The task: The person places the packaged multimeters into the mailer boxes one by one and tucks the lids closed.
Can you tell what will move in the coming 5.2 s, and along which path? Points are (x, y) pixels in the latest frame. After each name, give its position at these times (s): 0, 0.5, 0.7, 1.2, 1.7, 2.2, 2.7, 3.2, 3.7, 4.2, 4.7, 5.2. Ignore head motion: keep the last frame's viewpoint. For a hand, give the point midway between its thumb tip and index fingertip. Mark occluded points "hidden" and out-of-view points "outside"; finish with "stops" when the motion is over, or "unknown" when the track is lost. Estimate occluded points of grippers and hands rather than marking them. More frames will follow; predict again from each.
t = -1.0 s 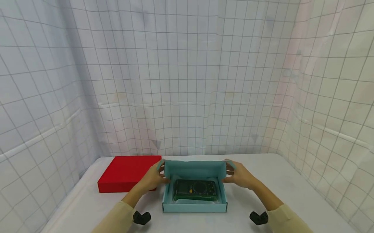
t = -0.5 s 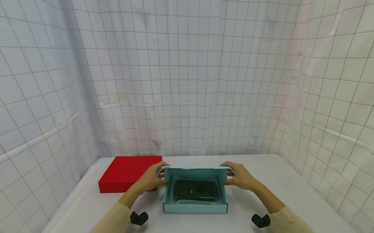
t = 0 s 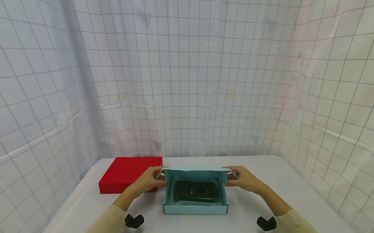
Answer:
left hand: (163, 175) (159, 173) (160, 174) (160, 177) (160, 181) (160, 184) (161, 186) stops
right hand: (215, 176) (218, 176) (218, 177) (220, 179) (218, 182) (219, 186) (219, 188) stops

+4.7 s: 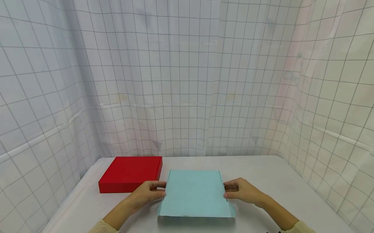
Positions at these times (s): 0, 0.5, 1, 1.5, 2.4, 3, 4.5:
left hand: (160, 187) (161, 187) (161, 188) (161, 189) (161, 190) (160, 189) (159, 211)
right hand: (217, 189) (217, 189) (217, 190) (217, 191) (216, 191) (207, 192) (200, 200)

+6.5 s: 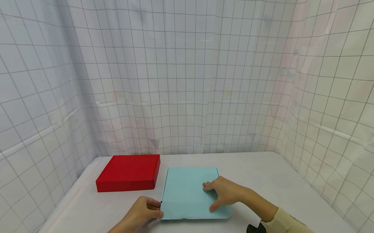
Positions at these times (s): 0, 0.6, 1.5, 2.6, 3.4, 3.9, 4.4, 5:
left hand: (157, 209) (157, 209) (156, 204) (170, 202) stops
right hand: (200, 199) (200, 199) (200, 199) (221, 197) (222, 208) (219, 209) stops

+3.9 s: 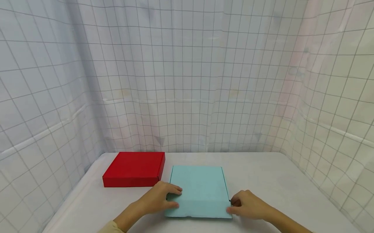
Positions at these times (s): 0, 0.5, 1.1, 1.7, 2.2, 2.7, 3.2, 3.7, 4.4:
right hand: (223, 209) (223, 209) (223, 210) (224, 210) (223, 210) (222, 209) (223, 212) (222, 207) (212, 202)

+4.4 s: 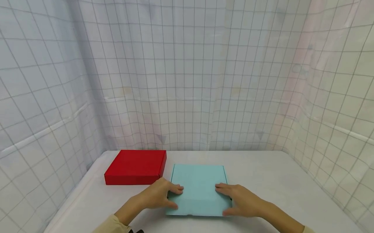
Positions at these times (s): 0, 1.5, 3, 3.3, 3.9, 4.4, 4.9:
light blue mailer box: (199, 189) (200, 188) (199, 187) (199, 187) (199, 185) (199, 180) (199, 175)
left hand: (175, 199) (175, 199) (175, 198) (172, 196) (168, 189) (169, 183) (170, 177)
right hand: (213, 201) (213, 200) (212, 199) (214, 198) (219, 189) (218, 184) (217, 179)

